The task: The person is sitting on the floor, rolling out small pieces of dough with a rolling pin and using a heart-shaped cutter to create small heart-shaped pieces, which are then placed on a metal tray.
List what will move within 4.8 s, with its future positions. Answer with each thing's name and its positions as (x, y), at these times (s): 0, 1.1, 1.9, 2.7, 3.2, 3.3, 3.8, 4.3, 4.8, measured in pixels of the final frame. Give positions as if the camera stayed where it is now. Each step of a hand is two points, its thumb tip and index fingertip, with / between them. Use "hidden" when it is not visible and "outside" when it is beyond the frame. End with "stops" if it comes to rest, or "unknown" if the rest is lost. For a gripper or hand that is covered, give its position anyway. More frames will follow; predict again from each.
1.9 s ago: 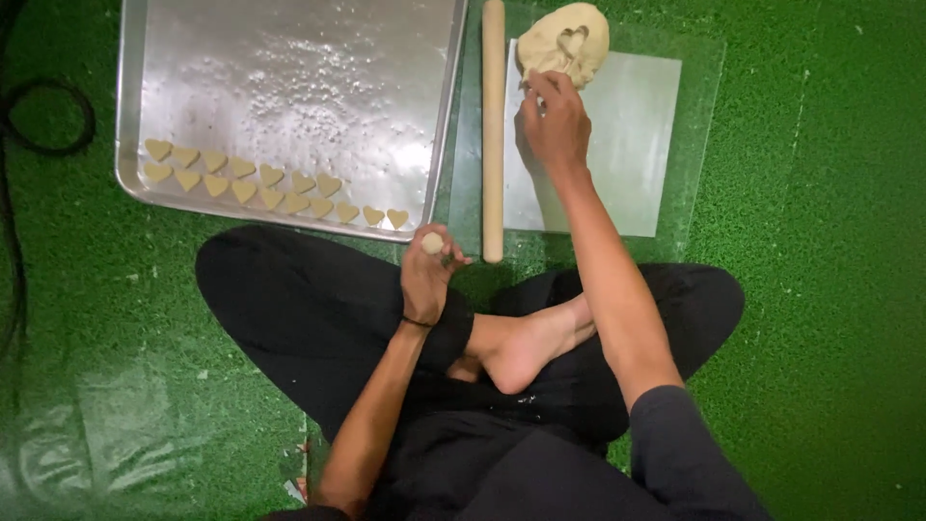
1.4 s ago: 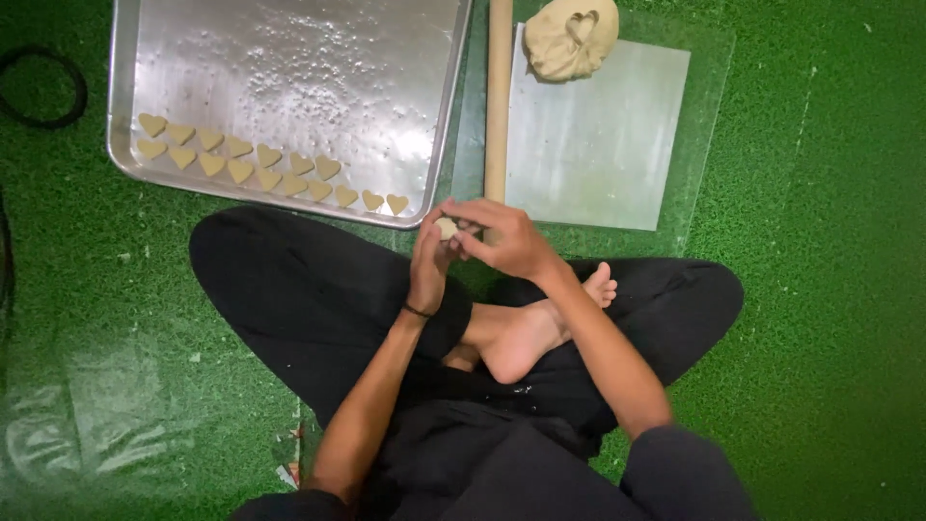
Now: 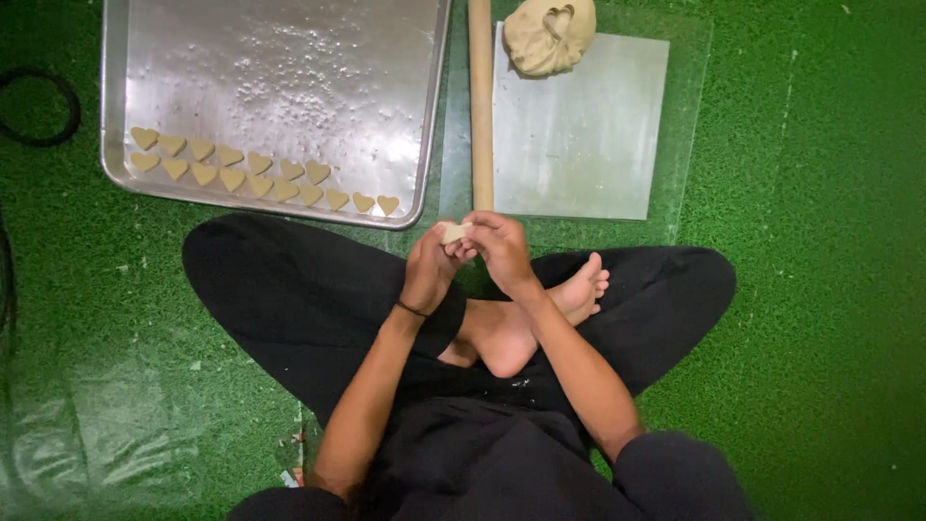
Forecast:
small piece of dough: (454, 233) (414, 227) (424, 236) (461, 268) (494, 297) hidden hidden hidden (481, 303)
left hand: (439, 221)/(456, 226) (420, 225)/(422, 198) (415, 222)/(434, 202) (436, 242)/(468, 195) (443, 255)/(462, 207) (411, 247)/(457, 206) (469, 236)/(498, 217) (402, 226)/(451, 170) (482, 242)/(502, 200)
right hand: (464, 228)/(461, 222) (503, 95)/(511, 48) (535, 93)/(536, 71) (485, 352)/(480, 211) (470, 310)/(481, 221) (455, 319)/(472, 239) (435, 254)/(471, 173) (441, 382)/(432, 253) (453, 328)/(467, 216)

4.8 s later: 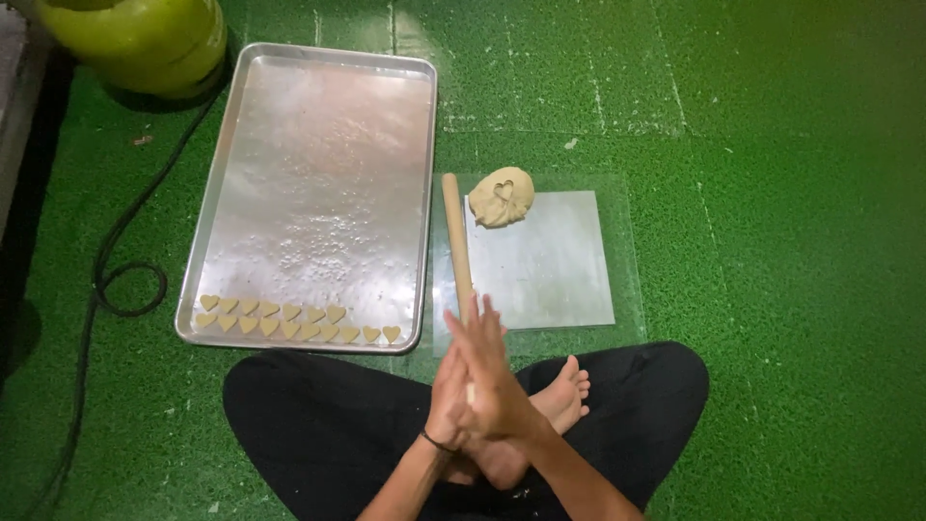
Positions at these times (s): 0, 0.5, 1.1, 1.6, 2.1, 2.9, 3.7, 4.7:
small piece of dough: (470, 392) hidden hidden (464, 380) hidden hidden (471, 345) (485, 334)
left hand: (468, 344)/(483, 313) (425, 341)/(459, 304) (445, 336)/(469, 306) (457, 373)/(472, 339) (448, 364)/(477, 320) (452, 362)/(483, 331) (440, 313)/(471, 295) (487, 342)/(488, 322)
right hand: (442, 404)/(446, 316) (437, 429)/(432, 328) (438, 416)/(455, 309) (430, 362)/(458, 296) (449, 409)/(440, 326) (449, 412)/(471, 315) (470, 360)/(471, 329) (485, 339)/(486, 324)

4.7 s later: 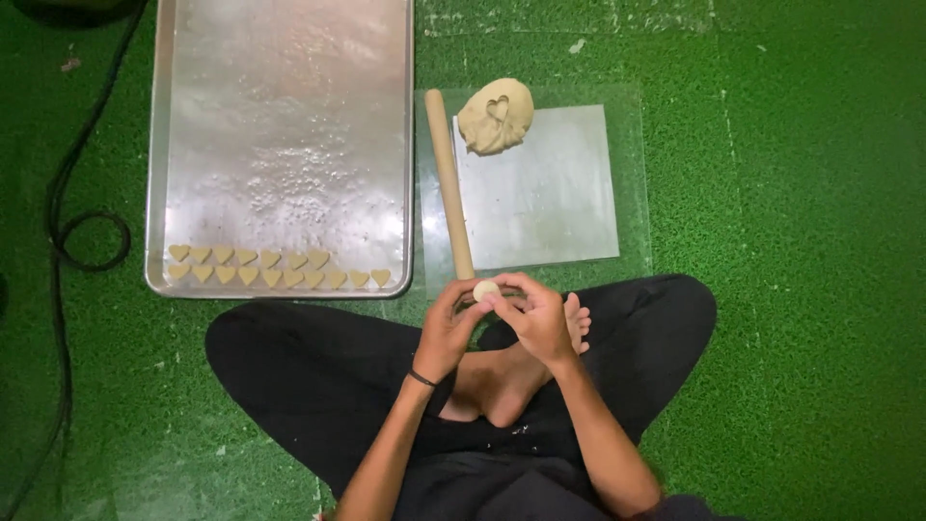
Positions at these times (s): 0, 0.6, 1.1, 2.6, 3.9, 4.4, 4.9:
wooden rolling pin: (449, 185) (449, 185) (449, 185) (449, 185) (449, 185) (503, 217) (524, 238)
small piece of dough: (486, 292) (483, 293) (485, 289) (498, 294) (514, 241) (524, 238) (524, 238)
left hand: (489, 302)/(488, 279) (481, 295)/(485, 292) (488, 295)/(488, 285) (507, 301)/(502, 282) (477, 270)/(435, 245) (449, 307)/(447, 273) (466, 260)/(483, 236)
right hand: (487, 298)/(487, 281) (494, 295)/(488, 284) (493, 294)/(490, 279) (509, 297)/(506, 290) (520, 244)/(526, 234) (556, 228)/(555, 211) (559, 226)/(566, 237)

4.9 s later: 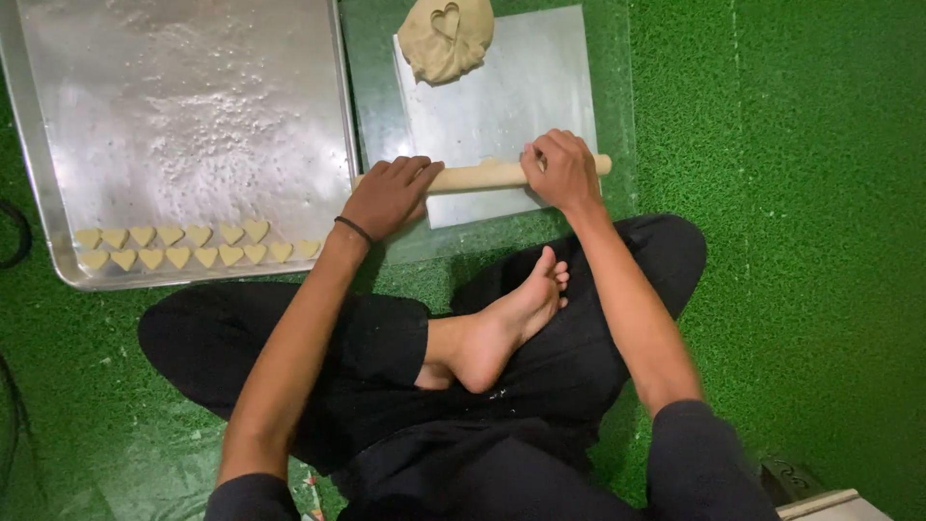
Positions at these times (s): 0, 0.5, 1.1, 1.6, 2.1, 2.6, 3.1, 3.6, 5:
wooden rolling pin: (482, 177) (476, 145) (472, 132) (471, 134) (478, 135) (472, 116) (472, 130) (473, 163) (462, 222)
left hand: (421, 194)/(439, 164) (439, 138)/(416, 95) (439, 117)/(407, 70) (439, 137)/(408, 94) (446, 147)/(414, 99) (432, 95)/(400, 50) (440, 119)/(408, 76) (459, 184)/(438, 145) (466, 230)/(456, 204)
right hand: (529, 146)/(536, 159) (524, 109)/(521, 91) (523, 90)/(525, 56) (521, 108)/(530, 68) (524, 112)/(538, 70) (521, 71)/(530, 35) (520, 90)/(534, 53) (524, 143)/(541, 109) (500, 157)/(503, 145)

